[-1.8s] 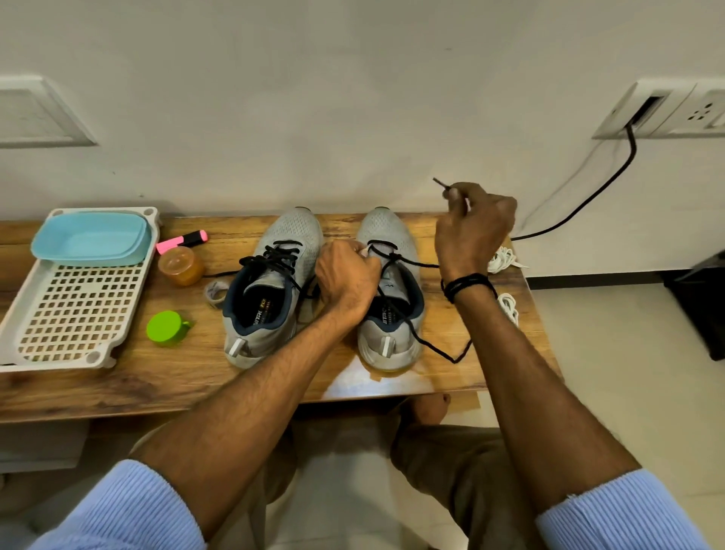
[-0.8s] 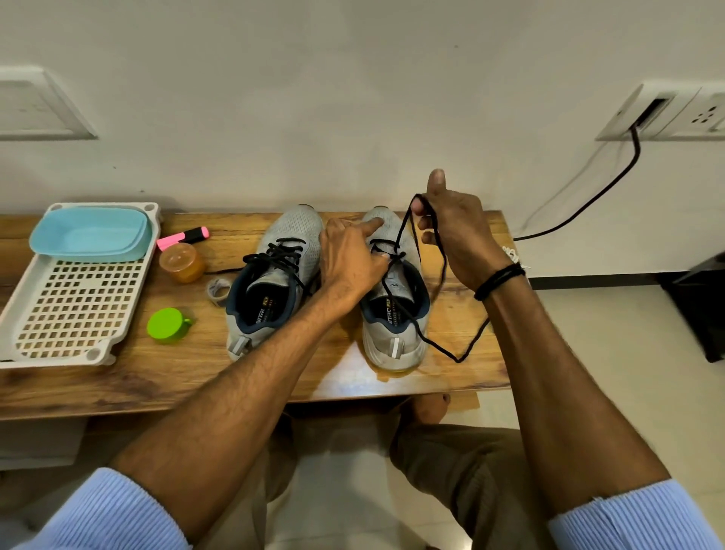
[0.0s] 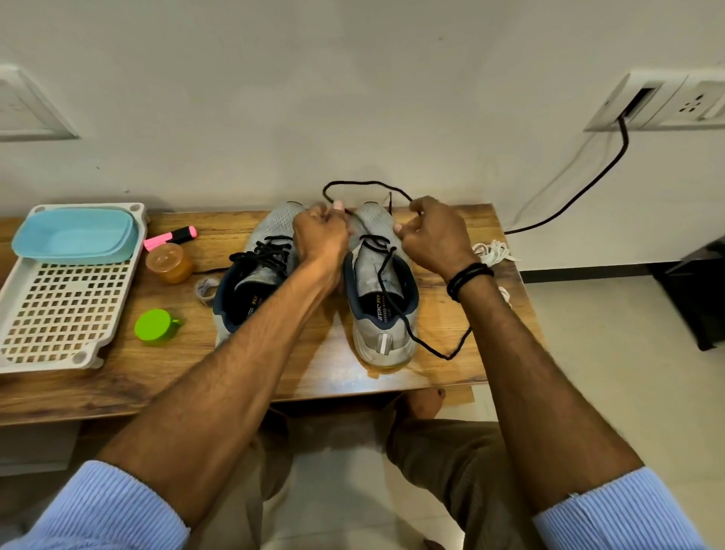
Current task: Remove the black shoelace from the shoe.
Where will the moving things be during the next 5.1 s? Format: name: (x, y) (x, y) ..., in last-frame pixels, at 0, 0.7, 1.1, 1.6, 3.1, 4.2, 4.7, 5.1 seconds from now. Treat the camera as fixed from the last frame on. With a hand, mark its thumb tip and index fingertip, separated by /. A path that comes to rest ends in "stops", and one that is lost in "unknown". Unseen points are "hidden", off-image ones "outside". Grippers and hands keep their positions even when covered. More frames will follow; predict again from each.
grey sneaker: (381, 287) (385, 286) (384, 286) (383, 285) (387, 279) (393, 287) stops
black shoelace: (391, 215) (419, 225) (399, 233) (404, 245) (384, 234) (393, 238) (401, 237) (397, 234)
left hand: (340, 210)/(340, 207) (380, 250)/(377, 237) (383, 249)/(383, 236) (381, 256)/(382, 239) (327, 224)/(328, 230) (379, 241)/(372, 238) (382, 244)/(399, 207) (383, 245)/(391, 228)
right hand: (389, 225)/(411, 205) (442, 237)/(439, 231) (387, 227)/(399, 223) (402, 230)/(419, 227) (403, 241)/(408, 249) (397, 243)/(400, 253) (403, 247)/(412, 265) (402, 245)/(408, 253)

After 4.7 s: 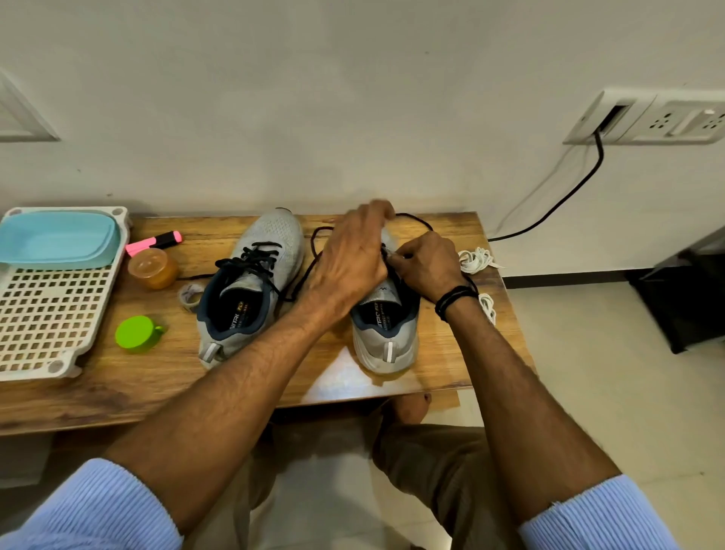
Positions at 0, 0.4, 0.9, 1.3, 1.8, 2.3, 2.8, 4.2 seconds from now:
left hand: (369, 251)/(386, 215) (370, 252)/(378, 235) (365, 247)/(375, 220) (355, 240)/(359, 226) (359, 245)/(370, 214) (368, 261)/(367, 250) (374, 256)/(372, 245) (365, 253)/(364, 268)
right hand: (390, 253)/(399, 272) (389, 252)/(394, 259) (394, 255)/(401, 269) (395, 254)/(400, 268) (390, 254)/(397, 263) (391, 256)/(396, 254) (389, 257)/(397, 266) (386, 253)/(383, 255)

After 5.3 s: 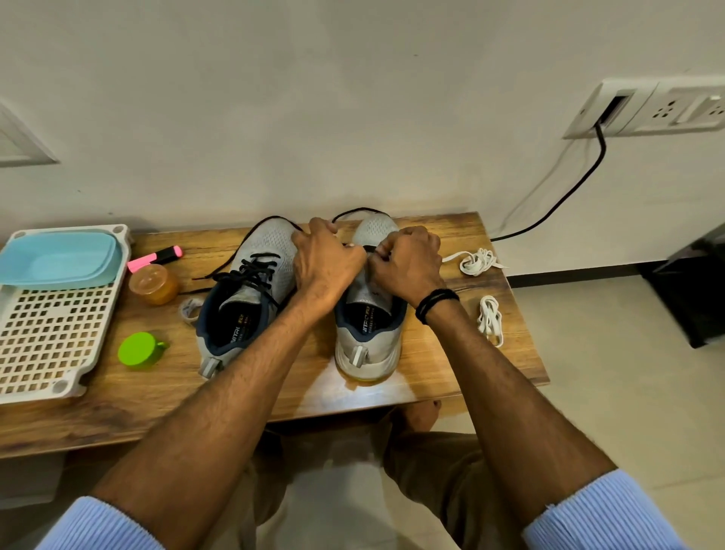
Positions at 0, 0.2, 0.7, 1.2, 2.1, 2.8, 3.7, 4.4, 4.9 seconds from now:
grey sneaker: (370, 297) (372, 298) (370, 298) (381, 306) (372, 316) (365, 312) (371, 313) (376, 324) (370, 322)
black shoelace: (369, 246) (410, 240) (377, 248) (418, 229) (376, 267) (374, 251) (392, 240) (407, 246) (378, 261)
left hand: (353, 244)/(328, 225) (349, 242)/(333, 238) (358, 259)/(353, 262) (375, 245)/(380, 217) (361, 280)/(356, 263) (347, 279)/(353, 271) (354, 288)/(359, 272) stops
right hand: (375, 250)/(380, 258) (435, 219)/(430, 236) (390, 229)/(384, 215) (378, 255)/(379, 261) (377, 253)/(377, 251) (380, 254)/(374, 246) (387, 242)/(391, 232) (416, 225)/(422, 226) (372, 249)/(385, 247)

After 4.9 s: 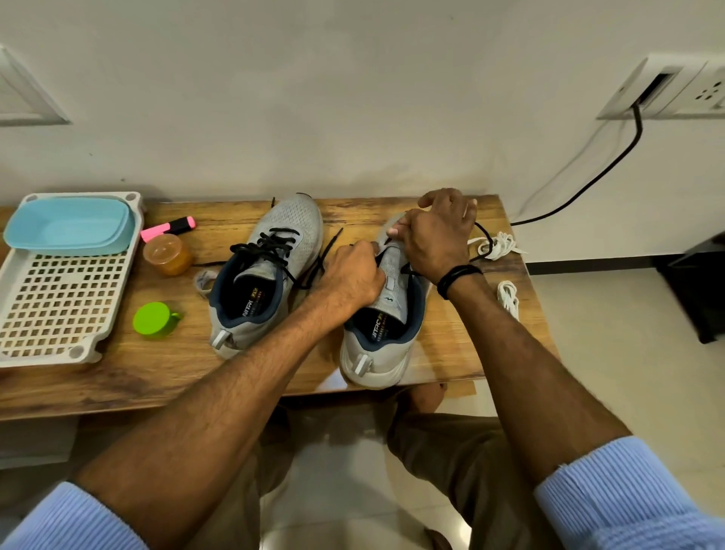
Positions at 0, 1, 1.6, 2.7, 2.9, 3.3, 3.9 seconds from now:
black shoelace: (397, 240) (408, 219) (393, 264) (412, 219) (412, 219) (419, 196) (421, 196)
left hand: (375, 268)/(378, 248) (362, 273)/(369, 247) (364, 273)/(372, 255) (366, 275)/(372, 244) (372, 279)/(375, 254) (376, 268)/(368, 259) (375, 262)/(355, 251)
right hand: (391, 227)/(404, 226) (426, 212)/(433, 210) (377, 243)/(386, 235) (417, 212)/(424, 211) (413, 211)/(418, 208) (387, 233)/(395, 232) (378, 245)/(387, 248)

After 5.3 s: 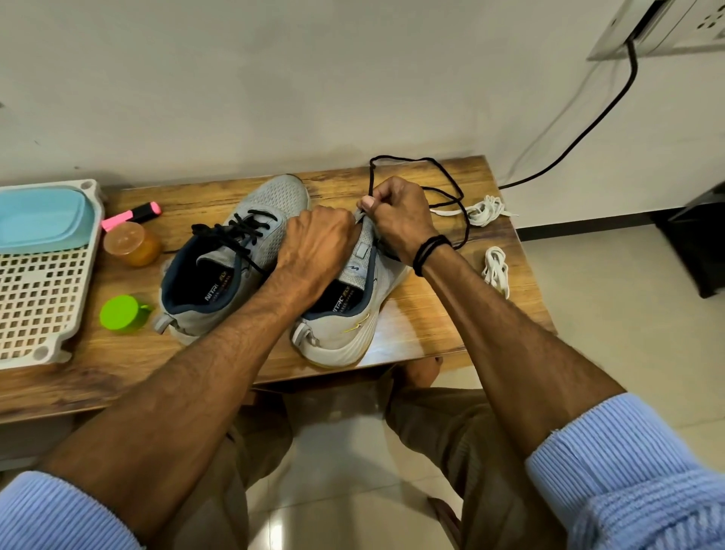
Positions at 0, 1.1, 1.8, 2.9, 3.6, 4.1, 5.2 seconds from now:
grey sneaker: (353, 280) (359, 276) (356, 277) (363, 274) (375, 269) (374, 269) (378, 277)
black shoelace: (419, 162) (405, 164) (382, 169) (401, 195) (431, 172) (419, 164) (425, 177)
left hand: (356, 217)/(338, 239) (353, 216)/(334, 228) (359, 210)/(359, 161) (344, 224)/(346, 210) (346, 234)/(352, 205) (346, 233)/(359, 204) (352, 240)/(362, 217)
right hand: (361, 201)/(369, 204) (425, 162)/(403, 168) (366, 187)/(358, 180) (367, 232)/(384, 231) (440, 145)/(439, 169) (384, 203)/(389, 204) (369, 210)/(387, 218)

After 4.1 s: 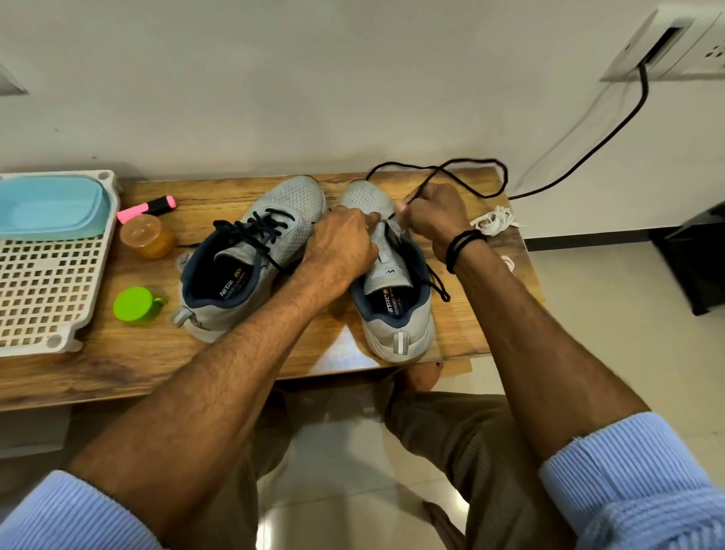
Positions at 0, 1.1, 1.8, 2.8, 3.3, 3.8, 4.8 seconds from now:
grey sneaker: (387, 272) (390, 281) (386, 284) (385, 283) (381, 281) (376, 271) (372, 272)
black shoelace: (436, 172) (442, 185) (445, 173) (427, 186) (451, 173) (448, 174) (464, 174)
left hand: (362, 236)/(376, 208) (368, 243)/(377, 221) (366, 246)/(375, 224) (362, 246)/(376, 218) (359, 240)/(373, 211) (352, 234)/(366, 205) (369, 229)/(365, 221)
right hand: (400, 208)/(404, 210) (385, 215)/(403, 223) (385, 208)/(404, 229) (460, 194)/(430, 184) (402, 217)/(396, 213) (393, 218)/(387, 204) (384, 218)/(386, 218)

